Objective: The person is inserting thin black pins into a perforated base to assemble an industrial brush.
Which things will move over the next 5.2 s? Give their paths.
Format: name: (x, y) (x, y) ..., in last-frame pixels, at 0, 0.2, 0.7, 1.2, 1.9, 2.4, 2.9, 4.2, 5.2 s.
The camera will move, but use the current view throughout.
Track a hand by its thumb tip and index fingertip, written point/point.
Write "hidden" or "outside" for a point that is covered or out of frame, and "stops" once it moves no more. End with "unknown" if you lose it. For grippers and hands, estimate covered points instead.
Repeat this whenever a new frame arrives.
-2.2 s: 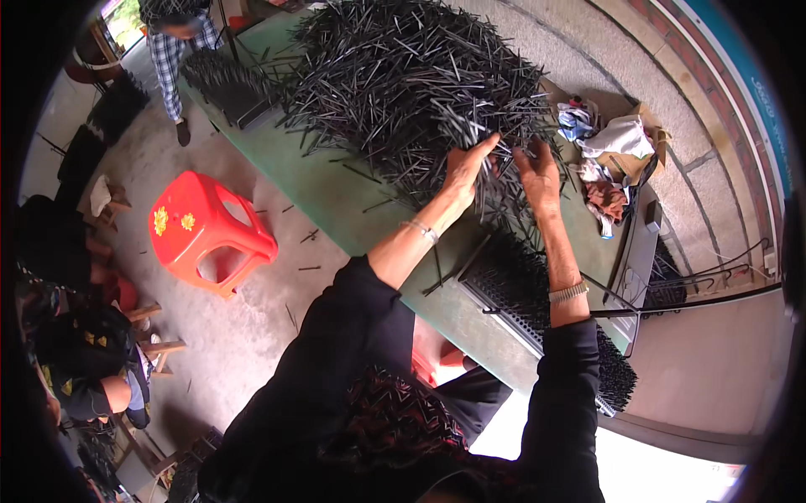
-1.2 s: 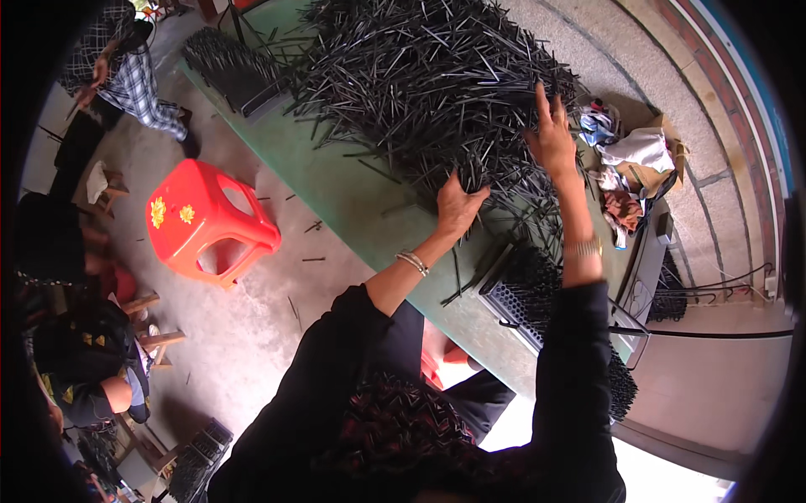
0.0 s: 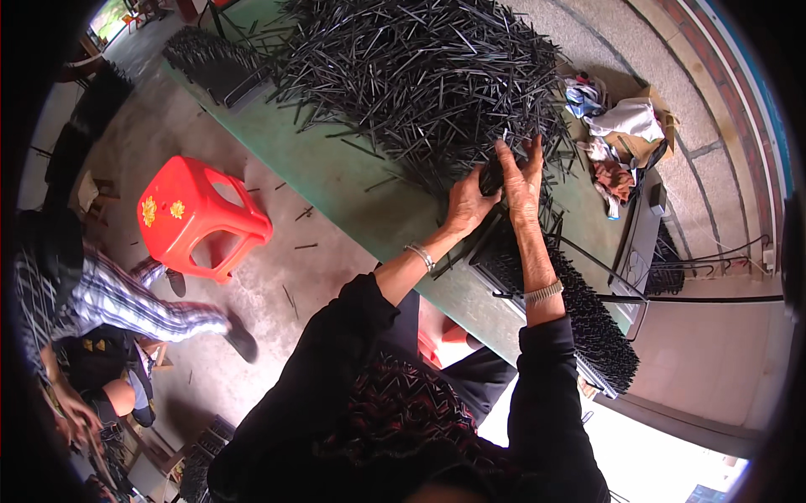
bundle of thin black pins: (491, 174) (490, 178) (487, 175) (485, 173) (464, 159) (445, 163) (438, 169) (430, 183) (425, 190)
left hand: (501, 189)/(488, 166) (501, 192)/(487, 168) (495, 189)/(484, 175) (491, 187)/(481, 174) (465, 139)/(474, 141) (426, 115)/(438, 126) (424, 125)/(429, 133) (433, 187)/(426, 173) (439, 198)/(428, 180)
right hand: (498, 145)/(534, 133) (499, 142)/(497, 147) (492, 143)/(498, 142) (491, 134)/(488, 134) (491, 91)/(483, 100) (466, 148)/(457, 160) (462, 185)/(456, 191) (409, 185)/(451, 155) (461, 177)/(452, 165)

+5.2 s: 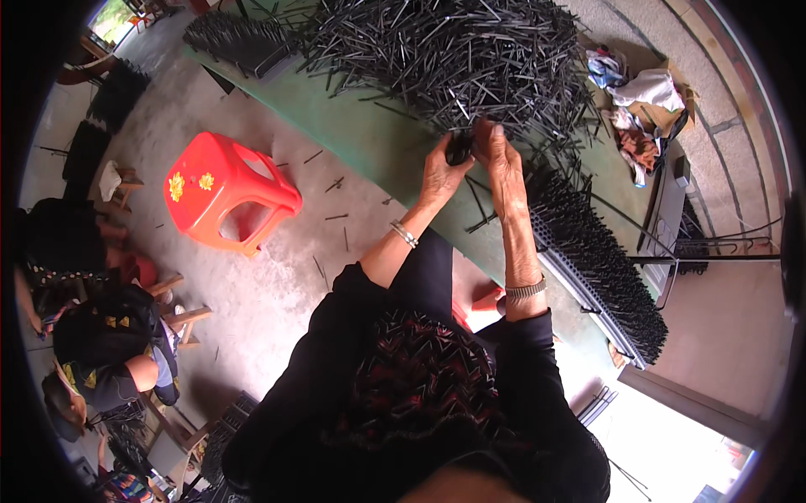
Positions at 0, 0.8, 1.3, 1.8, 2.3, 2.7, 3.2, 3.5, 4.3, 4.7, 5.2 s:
bundle of thin black pins: (458, 148) (427, 169) (436, 170) (445, 163) (463, 197) (495, 251) (500, 259) (503, 268) stops
left hand: (472, 157)/(460, 140) (443, 156)/(443, 160) (455, 155)/(452, 152) (457, 167)/(450, 158) (481, 187)/(484, 189) (515, 247)/(515, 252) (518, 256)/(520, 261) (521, 267)/(524, 270) (522, 275)/(522, 276) unknown
right hand: (494, 132)/(484, 125) (478, 190)/(481, 182) (474, 174)/(473, 167) (469, 215)/(468, 209) (594, 236)/(599, 232) (582, 231)/(586, 230) (582, 229)/(588, 228) (580, 228)/(588, 227) (577, 230)/(583, 225) (575, 230)/(580, 225) (542, 258)/(539, 253)

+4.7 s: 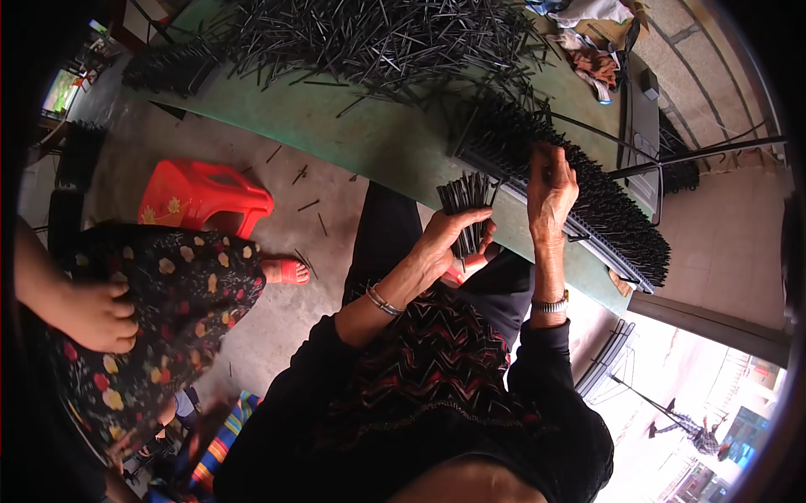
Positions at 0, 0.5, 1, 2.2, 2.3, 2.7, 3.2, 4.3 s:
right hand: (536, 152)/(541, 146) (505, 188)/(503, 184) (532, 187)/(527, 184) (525, 150)/(525, 141) (527, 151)/(528, 141) (506, 179)/(509, 168) (508, 190)/(505, 186) (528, 161)/(528, 153)

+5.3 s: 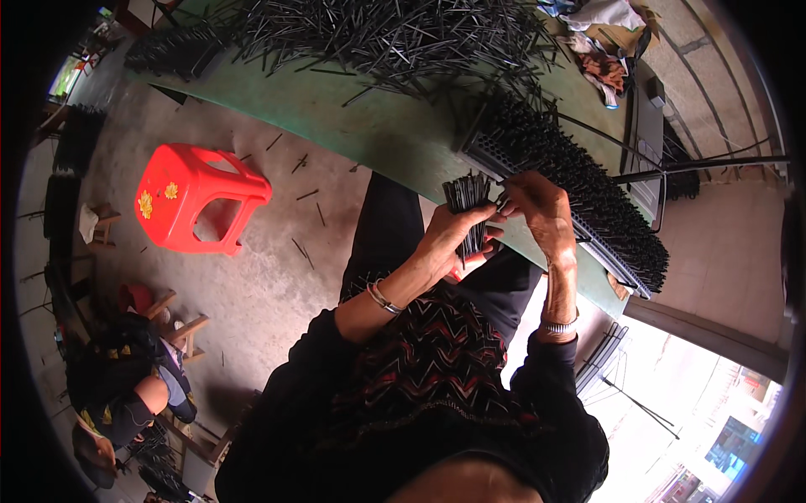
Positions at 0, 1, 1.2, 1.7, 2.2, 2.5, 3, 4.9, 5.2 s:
left hand: (492, 206)/(493, 207) (483, 196)/(488, 200) (484, 196)/(488, 200) (488, 201)/(490, 204) (475, 191)/(481, 194) (480, 195)/(487, 199) (482, 198)/(487, 202) (474, 193)/(481, 194) (475, 191)/(479, 195)
right hand: (514, 188)/(510, 185) (538, 141)/(537, 131) (523, 145)/(523, 135) (504, 173)/(507, 158) (549, 164)/(547, 159) (546, 150)/(546, 143) (525, 152)/(526, 142) (518, 139)/(518, 130) (512, 144)/(515, 129)

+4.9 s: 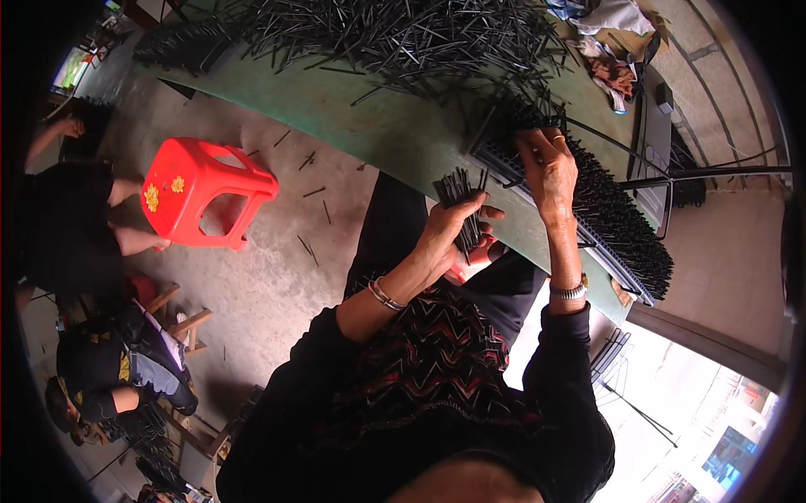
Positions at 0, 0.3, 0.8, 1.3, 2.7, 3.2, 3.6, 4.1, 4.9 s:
right hand: (526, 142)/(526, 133) (520, 146)/(523, 132) (511, 174)/(504, 170) (530, 135)/(529, 126) (497, 157)/(502, 141) (537, 129)/(541, 123) (526, 127)/(530, 122) (524, 129)/(529, 124) (514, 142)/(518, 128)

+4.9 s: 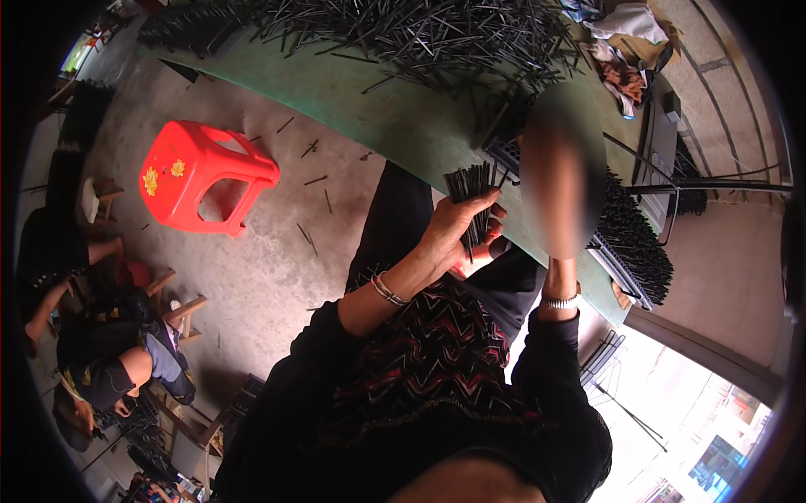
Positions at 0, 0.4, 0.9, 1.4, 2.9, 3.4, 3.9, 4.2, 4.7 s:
bundle of thin black pins: (471, 202) (479, 208) (483, 212) (469, 206) (562, 248) hidden hidden hidden (585, 73)
perforated brush base with black pins and wire hanger: (578, 201) (578, 201) (578, 201) (578, 201) (578, 201) (580, 208) (571, 217) (547, 228) (568, 256)
left hand: (496, 192)/(497, 196) (504, 202)/(509, 201) (506, 203)/(509, 208) (486, 190)/(492, 201) (574, 274)/(559, 273) (667, 427)/(686, 419) unknown
right hand: (529, 141)/(534, 127) (517, 188)/(512, 174) (522, 188)/(517, 184) (555, 147)/(555, 143) (643, 258)/(644, 230) (680, 220)/(654, 199) (663, 197)/(656, 183) (632, 230)/(637, 218) (673, 293)/(671, 293)

